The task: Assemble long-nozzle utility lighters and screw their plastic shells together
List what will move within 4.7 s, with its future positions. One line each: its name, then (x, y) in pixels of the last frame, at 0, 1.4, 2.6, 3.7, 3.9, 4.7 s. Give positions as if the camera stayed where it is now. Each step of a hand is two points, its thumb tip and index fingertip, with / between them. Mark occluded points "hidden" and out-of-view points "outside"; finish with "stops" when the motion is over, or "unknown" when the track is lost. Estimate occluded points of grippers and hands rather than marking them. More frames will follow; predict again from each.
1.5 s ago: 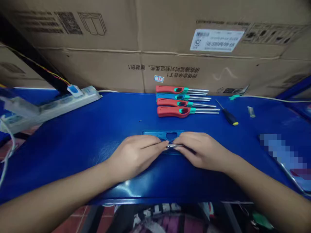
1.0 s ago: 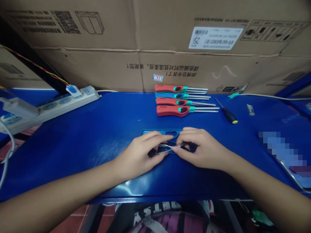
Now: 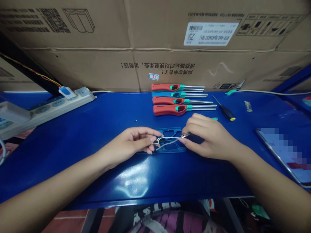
metal lighter nozzle with wires and igniter: (179, 137) (178, 143) (183, 145) (184, 146) (181, 146) (178, 147)
left hand: (159, 140)/(162, 136) (156, 141)/(163, 139) (157, 146)/(164, 142) (158, 148)/(166, 145) (158, 147)/(166, 145) (169, 157)/(170, 148)
right hand: (181, 140)/(185, 139) (186, 144)/(181, 145) (190, 148)/(188, 148) (185, 151)/(181, 147) (179, 150)/(176, 147) (178, 150)/(176, 148)

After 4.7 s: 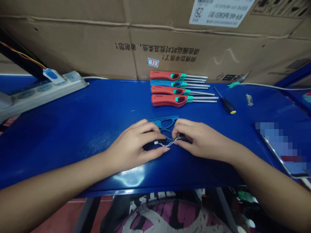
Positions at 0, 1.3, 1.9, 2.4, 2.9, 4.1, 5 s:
left hand: (167, 148)/(168, 140) (160, 140)/(167, 134) (160, 141)/(168, 139) (164, 145)/(166, 144) (159, 142)/(168, 139) (159, 136)/(165, 132) (155, 132)/(162, 129)

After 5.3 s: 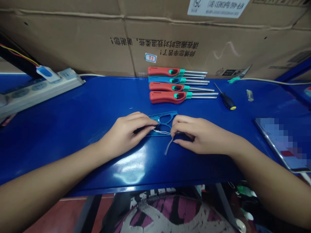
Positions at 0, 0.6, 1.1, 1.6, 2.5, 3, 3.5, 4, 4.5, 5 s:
blue plastic lighter shell half: (161, 132) (159, 132) (156, 131) (155, 131) (159, 135) stops
left hand: (153, 128)/(159, 125) (152, 128)/(159, 124) (151, 127)/(156, 126) (152, 127)/(156, 127) (152, 144)/(161, 136) (154, 142)/(165, 132) (156, 143)/(168, 136) (152, 142)/(162, 135) (152, 143)/(164, 136) (151, 144)/(164, 139)
right hand: (179, 141)/(173, 139) (177, 136)/(171, 131) (177, 134)/(170, 131) (178, 134)/(170, 131) (177, 133)/(171, 131) (173, 134)/(171, 132) (171, 134)/(170, 136) (177, 143)/(170, 143) (178, 141)/(173, 139) (180, 139)/(179, 139)

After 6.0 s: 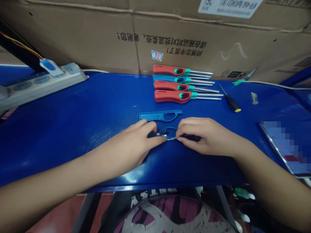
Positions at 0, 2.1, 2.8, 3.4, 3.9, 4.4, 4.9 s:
metal lighter nozzle with wires and igniter: (174, 138) (194, 134) (194, 134) (173, 136) (172, 137) stops
blue plastic lighter shell half: (163, 136) (166, 132) (168, 132) (161, 134) (159, 136) stops
green plastic trigger: (239, 82) (226, 85) (194, 117) (170, 129) (167, 132) stops
left hand: (150, 144)/(167, 140) (152, 144)/(167, 137) (158, 136)/(167, 131) (159, 139)/(165, 133) (157, 140)/(163, 132) (158, 139)/(163, 131) (158, 140)/(163, 130)
right hand: (181, 138)/(179, 141) (225, 78)/(222, 86) (195, 119)/(196, 114) (179, 132)/(177, 133) (175, 133)/(172, 136) (177, 133)/(171, 135) (175, 135)/(171, 137)

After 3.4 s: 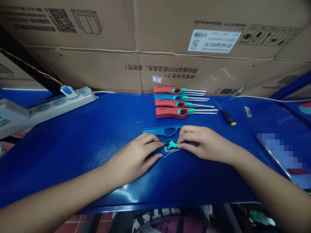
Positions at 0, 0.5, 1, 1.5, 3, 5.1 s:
metal lighter nozzle with wires and igniter: (175, 150) (174, 151) (172, 151) (173, 151) (174, 150) (199, 143)
left hand: (161, 154)/(168, 147) (160, 155)/(165, 147) (161, 154)/(165, 146) (161, 155)/(165, 144) (165, 151)/(164, 148) (160, 153)/(168, 141)
right hand: (180, 147)/(178, 147) (176, 147)/(173, 150) (178, 147)/(172, 150) (177, 149)/(172, 152) (175, 150)/(165, 142) unknown

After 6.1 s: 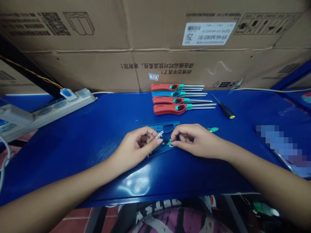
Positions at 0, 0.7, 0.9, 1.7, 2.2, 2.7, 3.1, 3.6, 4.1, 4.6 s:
small clear gas tank: (156, 138) (156, 147) (155, 149) (155, 148) (154, 146) (154, 147) (154, 146) (155, 147) (156, 145) (158, 146)
left hand: (163, 141)/(158, 142) (163, 148)/(166, 149) (163, 151)/(165, 150) (164, 151)/(165, 148) (162, 149)/(164, 146) (162, 149)/(164, 146) (163, 148)/(163, 146) (164, 148)/(164, 146) (163, 148)/(164, 145) (163, 149)/(166, 147)

